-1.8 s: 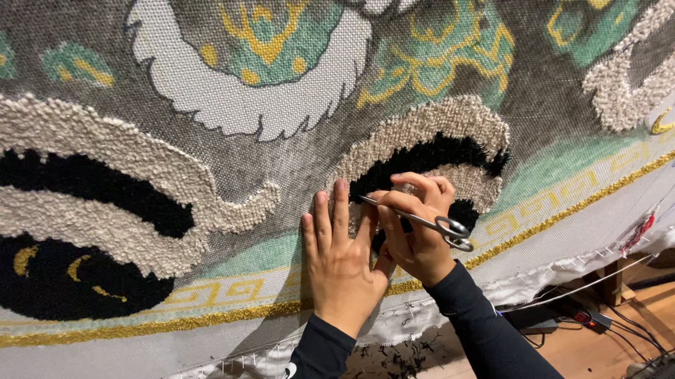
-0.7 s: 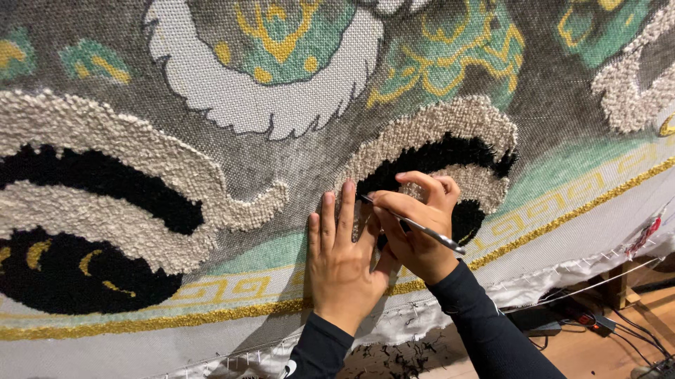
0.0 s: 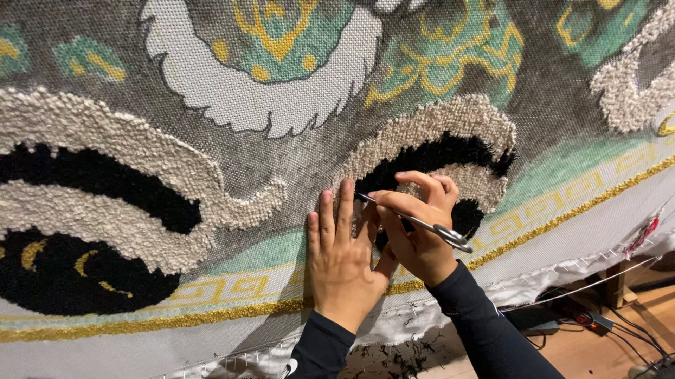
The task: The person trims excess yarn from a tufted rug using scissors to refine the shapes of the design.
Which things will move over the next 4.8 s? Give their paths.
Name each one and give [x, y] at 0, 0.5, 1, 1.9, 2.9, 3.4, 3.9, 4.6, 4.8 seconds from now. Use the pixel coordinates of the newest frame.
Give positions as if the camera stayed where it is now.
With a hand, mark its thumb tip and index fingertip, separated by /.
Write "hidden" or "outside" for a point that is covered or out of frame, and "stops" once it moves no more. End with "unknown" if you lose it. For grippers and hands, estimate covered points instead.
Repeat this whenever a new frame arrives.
small metal scissors: [420, 223] [416, 227] [430, 221] [427, 221] [425, 223] [424, 220] [431, 220] [418, 222] [437, 214]
left hand: [399, 247]/[376, 198] [373, 257]/[372, 201] [392, 245]/[381, 202] [374, 260]/[377, 208] [389, 247]/[375, 197] [390, 245]/[377, 201] [381, 252]/[381, 201] [397, 243]/[378, 197] [393, 239]/[379, 200]
right hand: [381, 207]/[379, 199] [379, 208]/[377, 200] [392, 206]/[390, 199] [390, 205]/[387, 197] [386, 204]/[383, 199] [386, 205]/[385, 198] [395, 206]/[392, 200] [380, 204]/[378, 198] [400, 202]/[399, 197]

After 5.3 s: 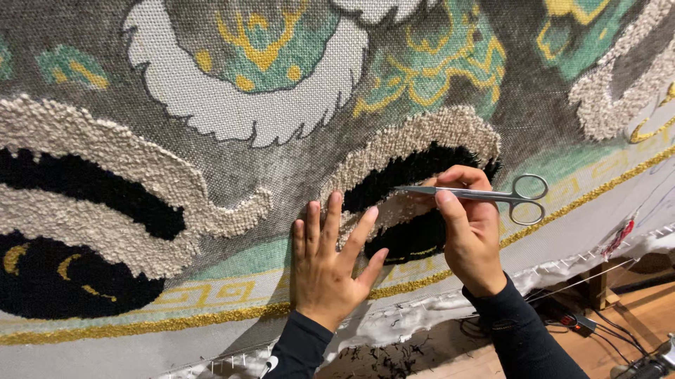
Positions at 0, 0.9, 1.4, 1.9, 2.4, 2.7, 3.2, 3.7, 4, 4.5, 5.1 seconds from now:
small metal scissors: [475, 195] [474, 189] [454, 190] [437, 190] [441, 193] [432, 194] [437, 193] [442, 193] [428, 194] [440, 193] [437, 193]
left hand: [383, 255]/[372, 212] [401, 230]/[373, 174] [402, 226]/[381, 173] [406, 226]/[382, 171] [404, 230]/[381, 172] [402, 231]/[380, 174] [391, 241]/[380, 176] [387, 240]/[380, 173] [395, 236]/[379, 170] [382, 248]/[380, 176] [386, 245]/[381, 174]
right hand: [443, 194]/[446, 179] [435, 187]/[438, 169] [416, 182]/[412, 169] [400, 180]/[397, 165] [404, 183]/[402, 172] [394, 182]/[394, 166] [398, 181]/[398, 168] [404, 179]/[403, 168] [393, 180]/[391, 165] [403, 180]/[402, 168] [399, 180]/[398, 168]

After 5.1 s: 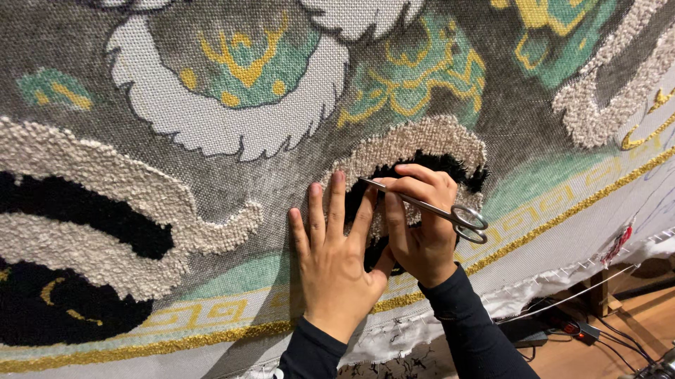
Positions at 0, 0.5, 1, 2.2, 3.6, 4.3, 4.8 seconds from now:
small metal scissors: [426, 206] [427, 208] [427, 211] [452, 201] [385, 195] [408, 194] [385, 206]
left hand: [378, 259]/[370, 187] [368, 265]/[368, 193] [378, 257]/[364, 204] [392, 251]/[378, 201] [386, 258]/[370, 209] [386, 255]/[369, 208] [385, 262]/[366, 209]
right hand: [388, 193]/[386, 182] [389, 195]/[386, 185] [388, 200]/[388, 192] [412, 198]/[410, 188] [367, 209]/[375, 198] [375, 205]/[377, 205] [363, 200]/[368, 183]

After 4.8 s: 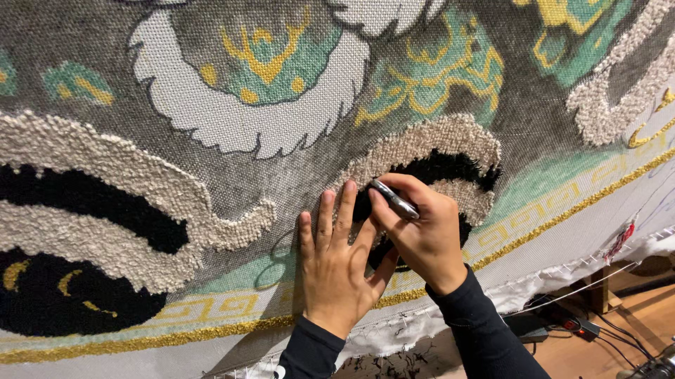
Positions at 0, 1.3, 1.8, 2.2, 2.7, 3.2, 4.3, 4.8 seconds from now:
small metal scissors: [395, 201] [428, 189] [467, 202] [455, 192] [432, 194] stops
left hand: [393, 256]/[375, 204] [394, 256]/[381, 208] [398, 248]/[364, 193] [402, 254]/[391, 212] [402, 250]/[370, 219] [400, 252]/[374, 193] stops
right hand: [373, 195]/[379, 178] [393, 189]/[392, 189] [440, 219]/[429, 215] [435, 227]/[424, 216] [419, 217]/[404, 209] [399, 215]/[400, 209] [400, 220]/[399, 204] [413, 228]/[409, 224]

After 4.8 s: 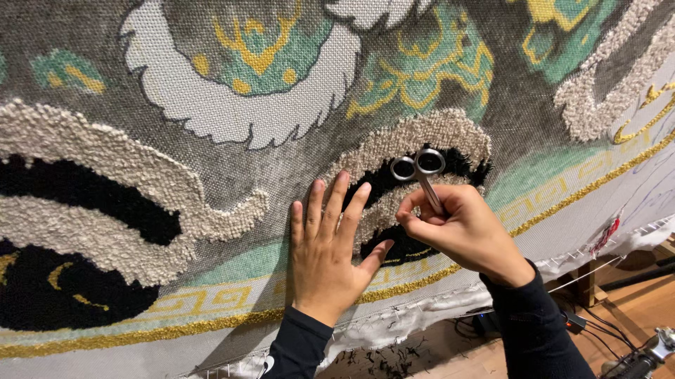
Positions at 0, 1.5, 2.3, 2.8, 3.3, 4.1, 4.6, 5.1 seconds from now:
small metal scissors: [427, 189] [384, 209] [384, 210] [394, 207] [392, 219] [364, 276] [378, 291] [405, 296]
left hand: [391, 246]/[365, 187] [380, 251]/[340, 188] [378, 250]/[338, 188] [379, 253]/[338, 190] [337, 250]/[345, 190] [319, 233]/[325, 199] [344, 240]/[341, 203] [355, 243]/[353, 208]
right hand: [405, 222]/[401, 218] [359, 217]/[364, 216] [355, 225]/[363, 220] [371, 242]/[377, 238] [367, 242]/[372, 238] [362, 289]/[368, 285] [385, 314]/[382, 298] [405, 335]/[418, 323]

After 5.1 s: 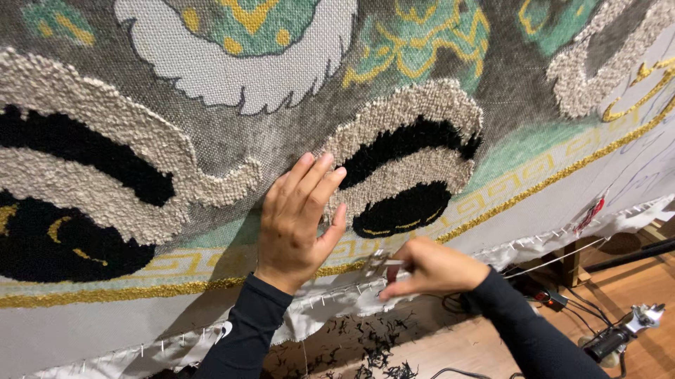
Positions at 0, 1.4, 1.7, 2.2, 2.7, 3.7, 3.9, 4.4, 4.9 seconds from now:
small metal scissors: [390, 263] [441, 136] [442, 145] [411, 170] [395, 174] stops
left hand: [342, 207]/[339, 171] [361, 192]/[334, 125] [362, 180]/[349, 130] [355, 177]/[346, 126] [350, 178]/[346, 127] stops
right hand: [389, 298]/[402, 288] [430, 154]/[405, 166] [433, 147]/[404, 146] [380, 166]/[375, 150] [362, 164]/[359, 150] stops

